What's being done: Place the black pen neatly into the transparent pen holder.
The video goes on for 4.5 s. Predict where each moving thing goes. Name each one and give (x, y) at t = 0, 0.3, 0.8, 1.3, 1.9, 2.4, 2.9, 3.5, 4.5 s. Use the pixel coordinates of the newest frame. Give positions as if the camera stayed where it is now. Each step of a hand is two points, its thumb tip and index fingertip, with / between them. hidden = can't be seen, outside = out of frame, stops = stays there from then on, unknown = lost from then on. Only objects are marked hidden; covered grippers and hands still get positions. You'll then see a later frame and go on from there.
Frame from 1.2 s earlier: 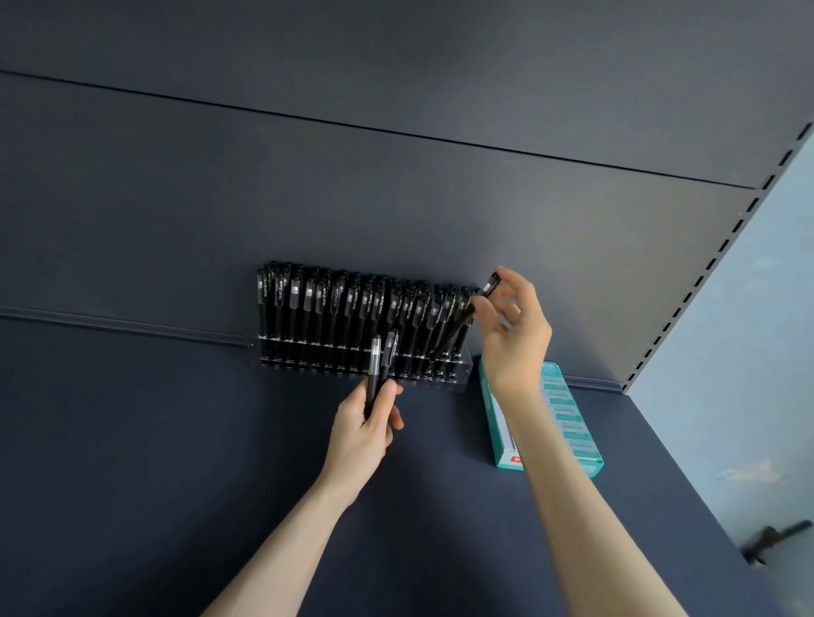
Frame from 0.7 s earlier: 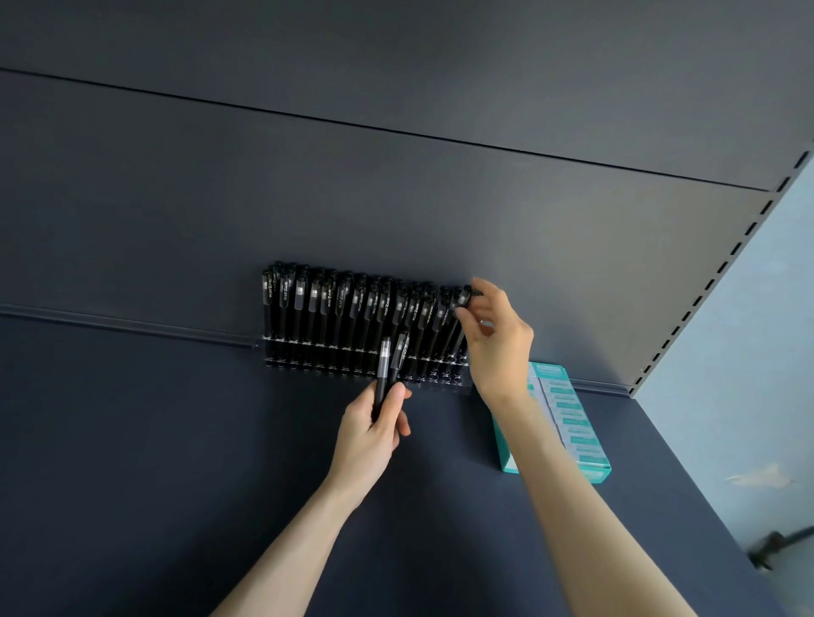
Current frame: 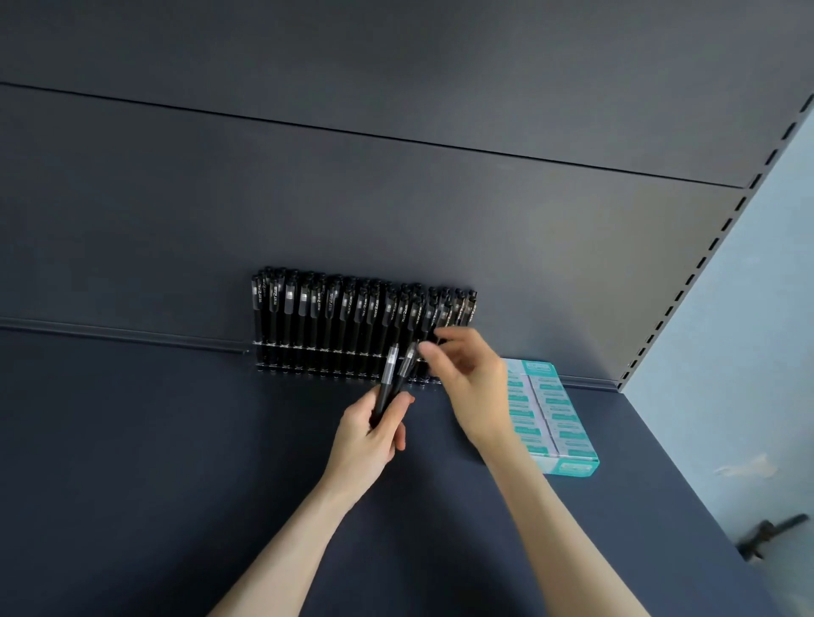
black capped pen: (399, 379) (427, 371) (471, 319) (453, 334) (453, 338) hidden hidden hidden hidden
black capped pen: (384, 385) (388, 389) (378, 382) (379, 382) (381, 384) (405, 394) (434, 371) (489, 327) (461, 340)
left hand: (406, 392)/(411, 404) (407, 397)/(420, 404) (392, 385)/(403, 405) (393, 384)/(403, 408) (396, 388)/(404, 411) (417, 402)/(428, 421) (414, 406)/(419, 411) (319, 347)/(235, 327) (315, 345)/(236, 330)
right hand: (422, 343)/(433, 335) (431, 360)/(438, 333) (485, 305)/(501, 278) (461, 315)/(467, 288) (458, 322)/(466, 299) (416, 377)/(421, 358) (430, 360)/(441, 328) (501, 308)/(517, 282) (466, 328)/(471, 303)

